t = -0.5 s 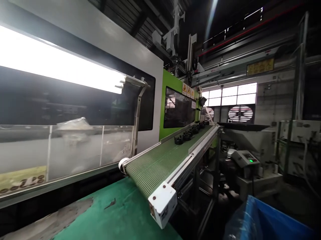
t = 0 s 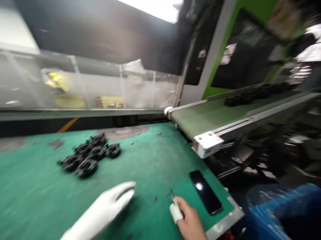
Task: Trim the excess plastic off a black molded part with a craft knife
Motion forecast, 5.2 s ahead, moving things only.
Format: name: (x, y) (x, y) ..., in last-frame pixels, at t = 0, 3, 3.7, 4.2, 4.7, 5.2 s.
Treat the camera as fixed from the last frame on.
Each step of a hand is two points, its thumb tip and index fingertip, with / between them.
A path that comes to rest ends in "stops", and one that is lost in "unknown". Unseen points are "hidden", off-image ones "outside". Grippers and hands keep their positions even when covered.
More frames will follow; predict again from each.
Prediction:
craft knife with cream handle: (177, 205) hidden (140, 203) stops
left hand: (132, 189)/(134, 179) (13, 165)/(69, 147) (32, 164)/(77, 152) (15, 167)/(67, 150) (25, 164)/(73, 150) (30, 164)/(74, 151)

